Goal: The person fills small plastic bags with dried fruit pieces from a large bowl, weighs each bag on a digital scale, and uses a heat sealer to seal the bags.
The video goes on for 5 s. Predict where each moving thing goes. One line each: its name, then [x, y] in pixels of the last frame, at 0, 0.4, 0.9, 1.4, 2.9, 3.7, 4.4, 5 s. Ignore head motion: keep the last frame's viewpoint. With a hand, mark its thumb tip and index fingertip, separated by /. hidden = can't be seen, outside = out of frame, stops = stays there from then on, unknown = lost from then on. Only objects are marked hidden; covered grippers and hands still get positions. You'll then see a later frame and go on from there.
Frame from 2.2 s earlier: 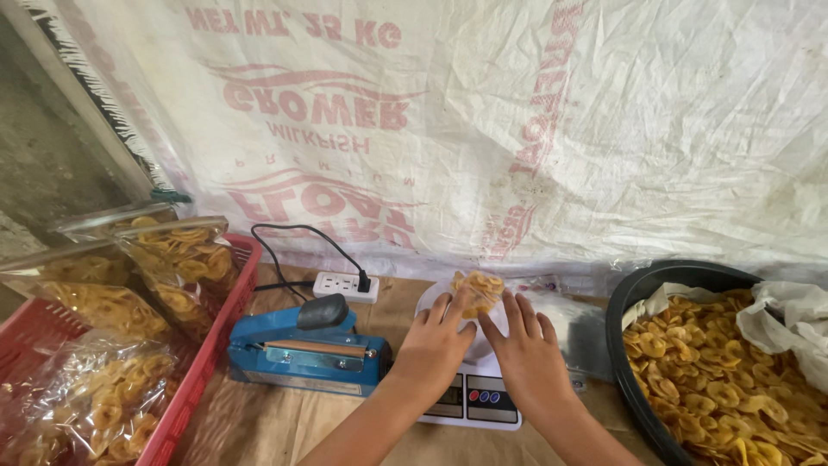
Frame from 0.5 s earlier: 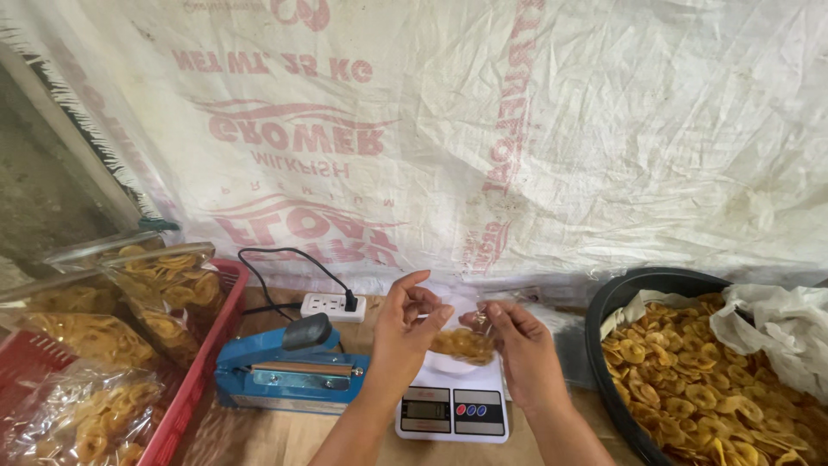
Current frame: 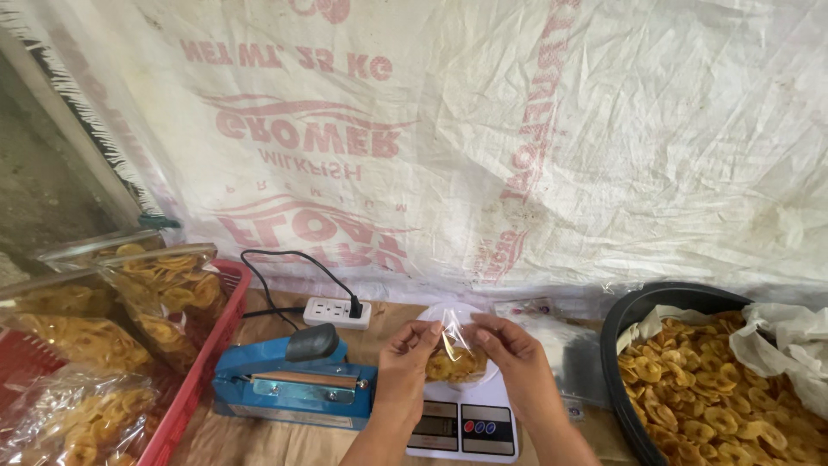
small clear bag of banana chips: [454, 355] [456, 355] [457, 358] [460, 359] [313, 406] [292, 406] stops
left hand: [434, 325]/[440, 329] [425, 322]/[438, 325] [434, 329]/[439, 329] [431, 329]/[439, 329] [328, 413]/[313, 381] [309, 397]/[282, 385] [312, 398]/[280, 379] [315, 400]/[274, 380]
right hand: [486, 332]/[476, 320] [485, 335]/[474, 327] [494, 333]/[478, 325] [499, 330]/[480, 321] [344, 405]/[321, 398] [336, 397]/[315, 384] [336, 399]/[310, 373] [324, 376]/[302, 363]

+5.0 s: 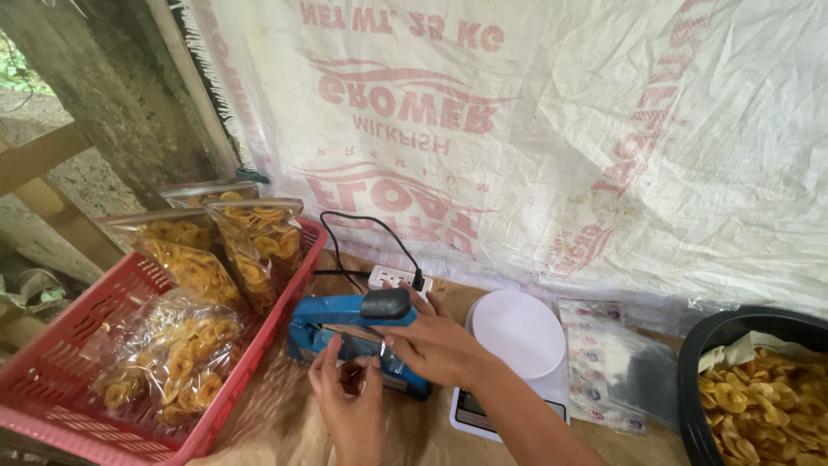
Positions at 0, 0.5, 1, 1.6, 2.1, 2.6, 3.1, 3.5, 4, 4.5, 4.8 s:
right hand: [389, 341]/[369, 326] [444, 283]/[413, 272] [391, 330]/[379, 310] [405, 347]/[392, 324] [420, 340]/[395, 327] [423, 339]/[397, 329] [423, 340]/[398, 327] [407, 346]/[385, 319] [394, 336]/[370, 315] [410, 360]/[384, 330] [411, 361]/[386, 333]

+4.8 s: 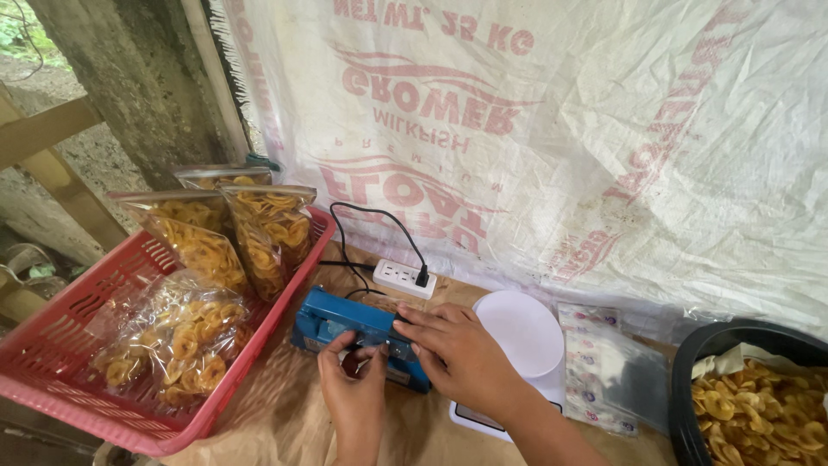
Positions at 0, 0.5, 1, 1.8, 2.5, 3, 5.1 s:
small clear bag of banana chips: [356, 360] [361, 354] [361, 351] [359, 348] [541, 346] [529, 352] [203, 284]
left hand: [384, 349]/[353, 334] [362, 348]/[378, 357] [378, 344]/[386, 357] [373, 340]/[381, 350] [537, 315]/[545, 320] [519, 316]/[537, 324] [238, 265]/[186, 242]
right hand: [420, 354]/[396, 325] [417, 347]/[403, 326] [416, 348]/[403, 327] [399, 326]/[389, 300] [526, 337]/[512, 326] [561, 336]/[531, 334] [612, 337]/[605, 326]

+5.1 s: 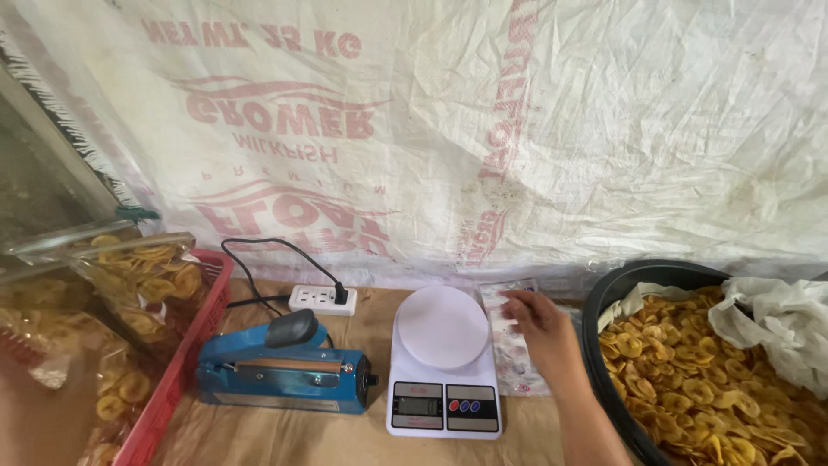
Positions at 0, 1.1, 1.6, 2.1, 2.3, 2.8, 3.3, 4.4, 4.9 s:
small clear plastic bag: [530, 334] [469, 321] [465, 341] [471, 347] [471, 348] [493, 317] [495, 288] [486, 304] [485, 307]
left hand: [97, 330]/[22, 320] [456, 312]/[457, 286] [457, 321]/[447, 333] [469, 326]/[464, 331] [468, 328]/[467, 325] [468, 339]/[480, 324] [471, 298]/[481, 281] [458, 300]/[467, 291] [458, 304]/[467, 295]
right hand: [515, 304]/[511, 294] [495, 321]/[483, 325] [491, 321]/[489, 311] [484, 318]/[495, 306] [478, 329]/[494, 311] [495, 317]/[497, 295] [624, 314]/[642, 296] [644, 340]/[657, 335] [645, 386]/[634, 346]

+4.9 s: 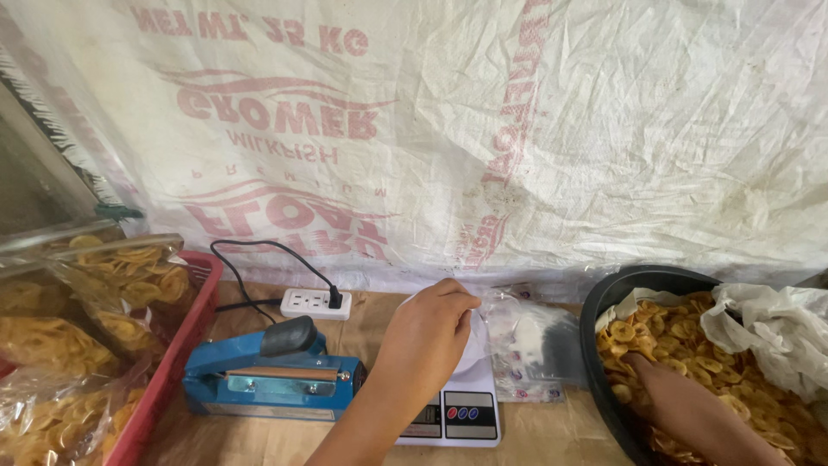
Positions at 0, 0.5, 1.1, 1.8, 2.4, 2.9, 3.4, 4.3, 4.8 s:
small clear plastic bag: [490, 318] [496, 321] [496, 329] [494, 316] [498, 319] [499, 316] [500, 318] [495, 337] [489, 320]
left hand: [465, 316]/[474, 307] [472, 324]/[483, 314] [491, 335]/[495, 323] [481, 316]/[477, 287] [485, 322]/[484, 291] [484, 323]/[484, 292] [484, 324]/[484, 293] [489, 333]/[494, 300] [477, 321]/[473, 283]
right hand: [642, 394]/[630, 355] [649, 354]/[652, 354] [498, 318]/[502, 310] [631, 378]/[662, 377] [632, 394]/[618, 364] [649, 415]/[631, 375] [650, 384]/[646, 375] [499, 314]/[493, 290] [635, 402]/[632, 358]

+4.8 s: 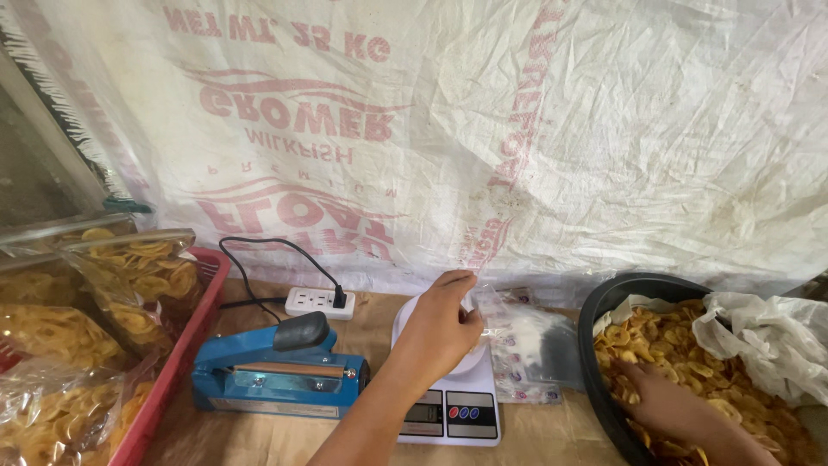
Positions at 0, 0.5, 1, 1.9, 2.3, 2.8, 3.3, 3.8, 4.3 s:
small clear plastic bag: [486, 316] [488, 320] [496, 325] [486, 328] [504, 341] [509, 337] [498, 324] [500, 324] [503, 329]
handful of banana chips: hidden [644, 367] [542, 318] hidden hidden hidden hidden hidden hidden
handful of banana chips: hidden hidden hidden hidden hidden hidden hidden [613, 383] [608, 328]
left hand: [475, 317]/[471, 280] [479, 321]/[475, 284] [484, 329]/[485, 294] [479, 326]/[477, 293] [498, 348]/[502, 304] [505, 352]/[511, 307] [488, 333]/[489, 291] [489, 335]/[490, 295] [495, 337]/[498, 298]
right hand: [622, 399]/[619, 358] [636, 371]/[632, 362] [539, 314]/[532, 305] [532, 304]/[527, 289] [518, 334]/[508, 321] [506, 348]/[511, 327] [597, 342]/[603, 330] [619, 396]/[609, 375] [612, 316]/[608, 310]

